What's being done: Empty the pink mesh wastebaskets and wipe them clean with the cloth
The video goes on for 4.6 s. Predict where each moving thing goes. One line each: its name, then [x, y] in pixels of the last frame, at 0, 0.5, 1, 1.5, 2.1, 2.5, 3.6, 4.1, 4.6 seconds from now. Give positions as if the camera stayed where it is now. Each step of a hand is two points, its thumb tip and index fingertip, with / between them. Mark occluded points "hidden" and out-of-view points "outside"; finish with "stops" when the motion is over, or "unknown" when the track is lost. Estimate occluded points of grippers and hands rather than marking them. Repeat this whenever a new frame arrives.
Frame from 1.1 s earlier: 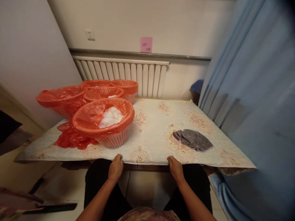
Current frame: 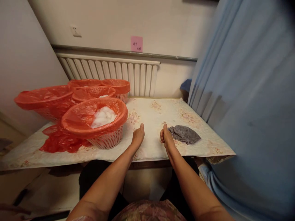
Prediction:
pink mesh wastebasket: [102, 136] [102, 136] [102, 136] [102, 136] [102, 136] [102, 136] [102, 136] [104, 136] [125, 140]
red plastic bag holding white tissue: [95, 117] [95, 117] [95, 117] [95, 117] [95, 117] [95, 117] [95, 117] [98, 118] [124, 122]
left hand: [142, 123]/[145, 134] [142, 124]/[144, 135] [141, 125]/[144, 136] [141, 125]/[144, 136] [140, 126]/[143, 137] [140, 126]/[143, 137] [138, 133]/[140, 139] [67, 141]/[76, 142] [90, 133]/[94, 134]
right hand: [165, 124]/[162, 135] [164, 125]/[162, 136] [164, 126]/[161, 136] [163, 126]/[161, 136] [162, 127]/[161, 136] [162, 127]/[161, 136] [154, 128]/[154, 135] [117, 128]/[112, 121] [144, 127]/[141, 126]

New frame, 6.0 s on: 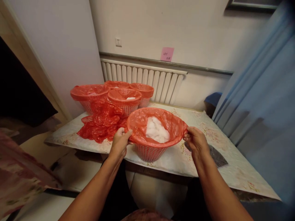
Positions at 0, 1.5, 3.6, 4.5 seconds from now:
red plastic bag holding white tissue: [156, 127] [158, 126] [163, 126] [160, 121]
left hand: [133, 129]/[129, 133] [136, 125]/[132, 127] [152, 118]/[151, 120] [134, 108]/[133, 107]
right hand: [186, 129]/[188, 130] [179, 128]/[177, 126] [183, 116]/[182, 115] [193, 107]/[195, 103]

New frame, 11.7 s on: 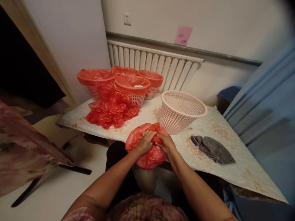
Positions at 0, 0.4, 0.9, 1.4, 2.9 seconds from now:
red plastic bag holding white tissue: [147, 146] [148, 148] [147, 148] [148, 148] [143, 139]
left hand: [152, 140]/[157, 135] [151, 139]/[155, 130] [151, 143]/[153, 133] [146, 142]/[151, 134] [147, 131]/[149, 129]
right hand: [157, 134]/[157, 132] [153, 141]/[150, 138] [157, 136]/[155, 134] [153, 143]/[154, 131] [156, 130]/[155, 130]

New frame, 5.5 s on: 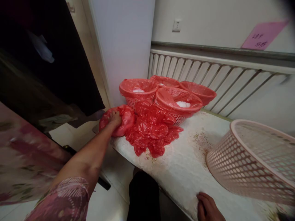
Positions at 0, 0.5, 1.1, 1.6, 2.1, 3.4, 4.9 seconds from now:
pink mesh wastebasket: [254, 165] [254, 165] [254, 165] [249, 154] [260, 179] outside [281, 195]
left hand: [121, 117]/[119, 114] [167, 135]/[166, 123] outside outside outside unknown
right hand: [200, 203]/[197, 197] [207, 205]/[200, 198] outside outside unknown

